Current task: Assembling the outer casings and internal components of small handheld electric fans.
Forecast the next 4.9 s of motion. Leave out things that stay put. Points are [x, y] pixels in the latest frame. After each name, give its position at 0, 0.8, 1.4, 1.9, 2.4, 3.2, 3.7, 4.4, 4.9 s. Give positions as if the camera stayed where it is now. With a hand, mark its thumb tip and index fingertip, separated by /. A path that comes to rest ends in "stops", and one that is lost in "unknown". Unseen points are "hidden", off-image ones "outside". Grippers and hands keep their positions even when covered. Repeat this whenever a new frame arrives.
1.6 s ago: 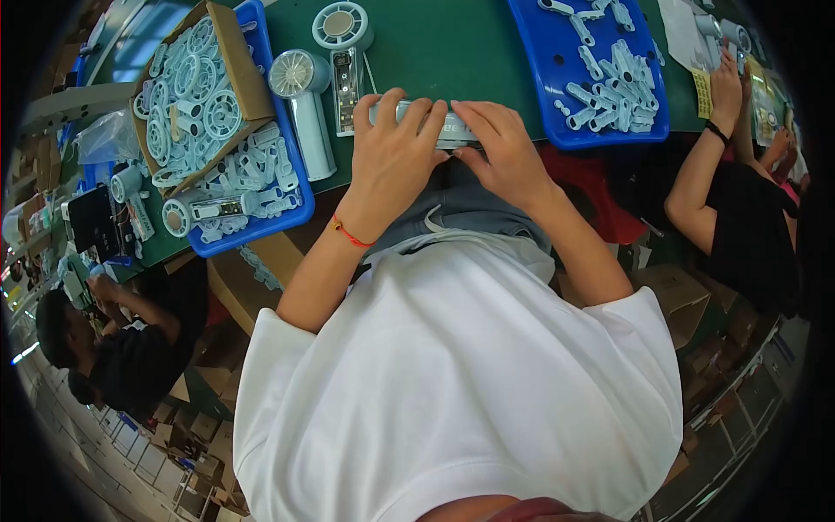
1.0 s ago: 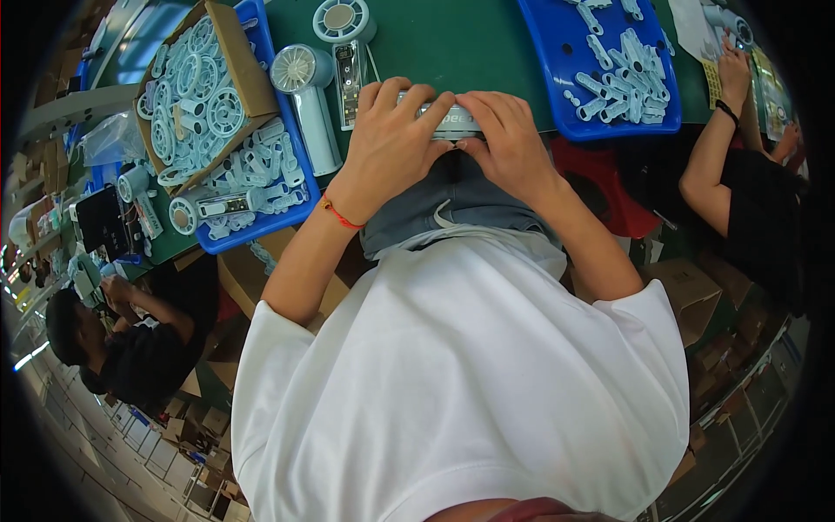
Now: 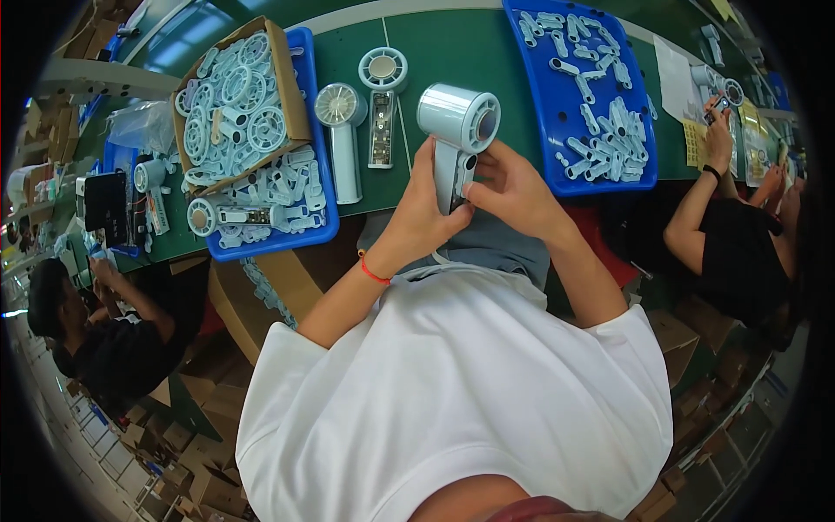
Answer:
light blue handheld fan: [455, 141] [536, 133] [480, 118] [456, 137] [462, 130] [459, 135] [459, 140] [467, 134] [458, 127]
light blue handle cover with round window: [465, 176] [480, 162] [490, 153] [466, 170] [476, 159] [467, 159] [461, 166] [471, 170] [466, 170]
left hand: [469, 208]/[439, 133] [453, 177]/[430, 135] [446, 167]/[435, 135] [468, 171]/[468, 137] [495, 215]/[445, 125] [473, 197]/[450, 140] [471, 187]/[453, 144] [477, 193]/[442, 136] [471, 187]/[436, 127]
right hand: [469, 190]/[456, 140] [478, 134]/[492, 105] [458, 149]/[470, 119] [461, 184]/[485, 115] [470, 178]/[468, 121] [484, 177]/[464, 136] [490, 167]/[479, 142] [467, 168]/[455, 137] [463, 154]/[480, 154]

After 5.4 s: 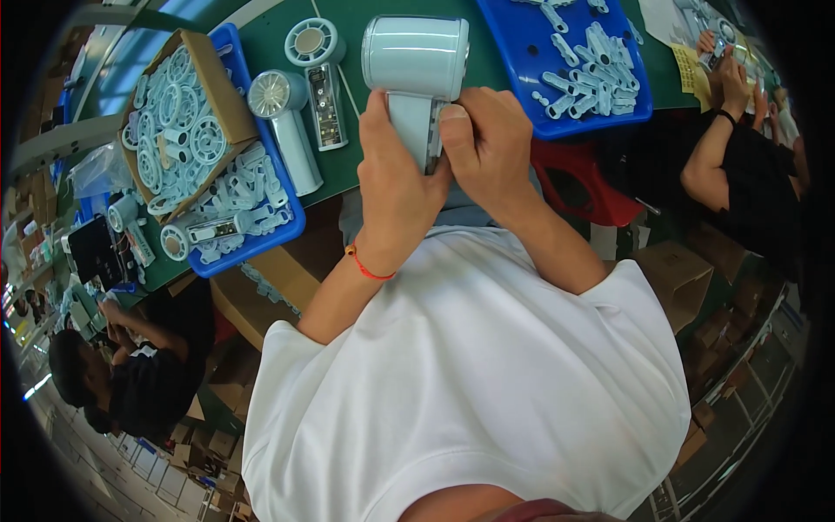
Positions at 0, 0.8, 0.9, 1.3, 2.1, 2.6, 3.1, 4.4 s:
light blue handheld fan: [415, 91] [399, 93] [408, 93] [428, 93] [418, 85] [414, 75] [369, 91] [408, 75]
light blue handle cover with round window: [436, 134] [409, 121] [430, 125] [427, 137] [426, 126] [429, 114] [400, 125] [435, 106]
left hand: [448, 147]/[381, 81] [431, 148]/[416, 95] [438, 141]/[398, 91] [447, 153]/[424, 105] [460, 170]/[411, 87] [430, 146]/[374, 75] [414, 147]/[351, 95] [450, 134]/[395, 91]
right hand: [437, 111]/[455, 123] [450, 126]/[412, 97] [452, 128]/[408, 117] [482, 108]/[451, 86] [442, 93]/[439, 63] [427, 120]/[407, 70] [374, 122]/[390, 90] [437, 73]/[438, 95]

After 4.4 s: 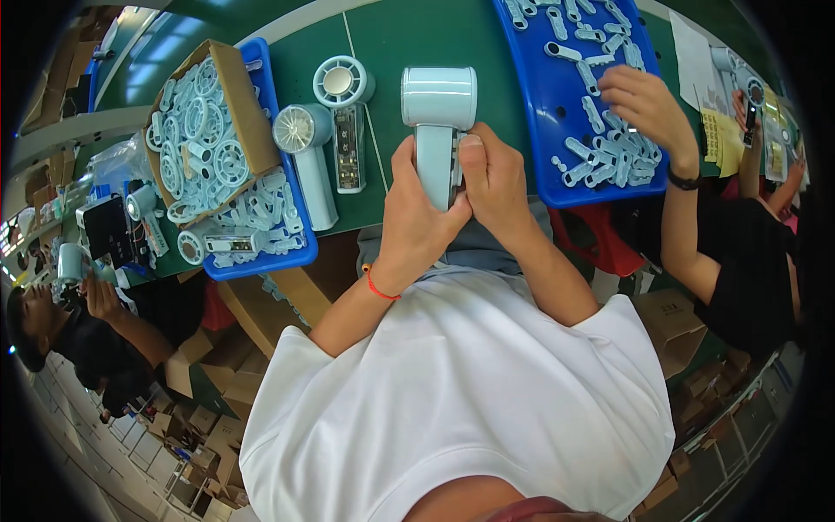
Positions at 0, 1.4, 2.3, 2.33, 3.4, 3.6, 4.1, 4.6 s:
light blue handheld fan: [437, 128] [425, 135] [480, 102] [501, 105] [385, 179] [388, 165] [394, 140] [413, 138]
light blue handle cover with round window: [458, 162] [428, 170] [315, 164] [316, 148] [488, 64] stops
light blue handle cover with round window: hidden hidden hidden hidden hidden [481, 126] [485, 156] [442, 175]
left hand: [467, 193]/[422, 140] [412, 199]/[414, 144] [302, 150]/[318, 139] [328, 130]/[336, 117] [412, 200]/[406, 159] [423, 200]/[411, 144] [421, 182]/[415, 148] [456, 206]/[414, 134]
right hand: [465, 135]/[463, 151] [456, 143]/[398, 136] [485, 132]/[482, 102] [500, 135]/[494, 104] [597, 36]/[574, 25] [483, 136]/[478, 125] [498, 164]/[489, 147] [447, 180]/[445, 149]

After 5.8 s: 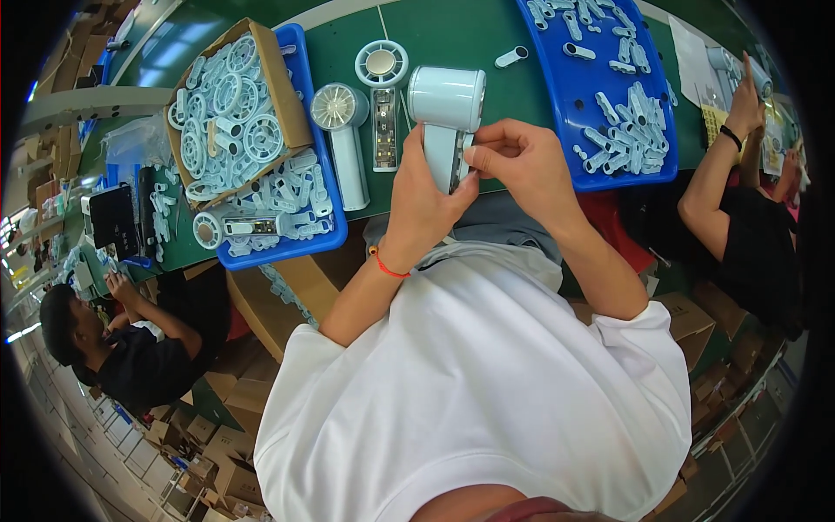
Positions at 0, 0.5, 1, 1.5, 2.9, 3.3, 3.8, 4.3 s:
light blue handheld fan: [444, 124] [442, 120] [532, 139] [447, 111] [481, 152] [508, 104] [502, 104] outside
light blue handle cover with round window: [465, 157] [454, 151] [467, 142] [478, 135] hidden [508, 136] [500, 139] outside
left hand: [472, 177]/[432, 122] [459, 171]/[449, 142] [456, 164]/[424, 123] [459, 192]/[463, 188] [482, 173]/[483, 133] [475, 160]/[407, 94] [490, 170]/[473, 114] outside
right hand: [469, 153]/[473, 144] [453, 151]/[452, 136] [481, 126]/[485, 111] [460, 143]/[463, 95] [499, 173]/[488, 131] [497, 151]/[505, 109] [495, 180]/[490, 122] [587, 107]/[595, 72]

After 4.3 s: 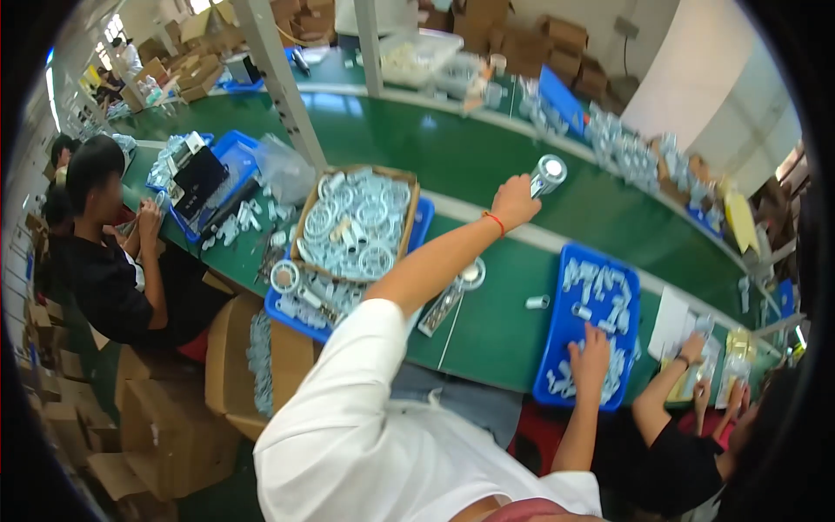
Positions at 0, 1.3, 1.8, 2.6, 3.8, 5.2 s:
light blue handheld fan: [544, 177] [583, 213] stops
light blue handheld fan: [454, 292] [455, 279] [462, 304] [490, 315] stops
left hand: [535, 200]/[528, 186] [451, 304]/[444, 276] [464, 316]/[466, 297] [489, 353]/[487, 311] [490, 361]/[487, 320] [486, 366]/[485, 318]
right hand: [571, 347]/[588, 324] [493, 357]/[495, 337] [485, 353]/[485, 338] [502, 341]/[506, 326] [494, 346]/[501, 344] [488, 348]/[497, 341]

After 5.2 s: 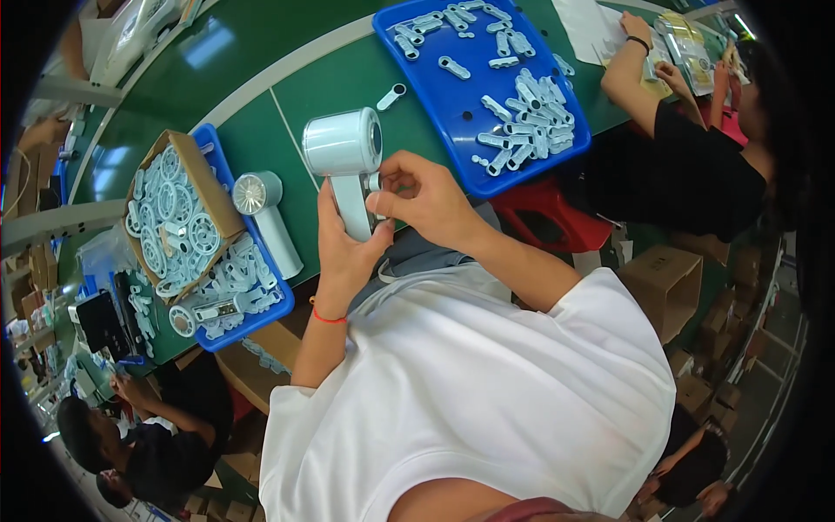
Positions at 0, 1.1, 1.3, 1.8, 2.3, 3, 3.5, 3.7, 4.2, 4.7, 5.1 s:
light blue handheld fan: [348, 170] [332, 183] [324, 180] [335, 186] [339, 178] [348, 179] [351, 174] [349, 176] [361, 176] [373, 181] [378, 179]
light blue handle cover with round window: [374, 193] [424, 160] [392, 161] [398, 167] [373, 188] [379, 196] [377, 196] [375, 196] [382, 201] [387, 207] [393, 208]
left hand: [391, 220]/[347, 172] [372, 222]/[359, 196] [362, 215]/[347, 195] [369, 217]/[351, 195] [368, 218]/[347, 178] [393, 217]/[337, 179] [389, 214]/[334, 179] [386, 215]/[331, 180] [386, 222]/[349, 183] [393, 222]/[378, 200] [401, 224]/[380, 190]
right hand: [371, 203]/[379, 184] [420, 134]/[415, 157] [384, 171]/[400, 155] [417, 167]/[397, 160] [375, 193]/[365, 170] [381, 195]/[374, 176] [379, 197]/[382, 182] [376, 200]/[382, 188] [379, 205]/[393, 191] [381, 200]/[366, 165] [387, 206]/[370, 161]

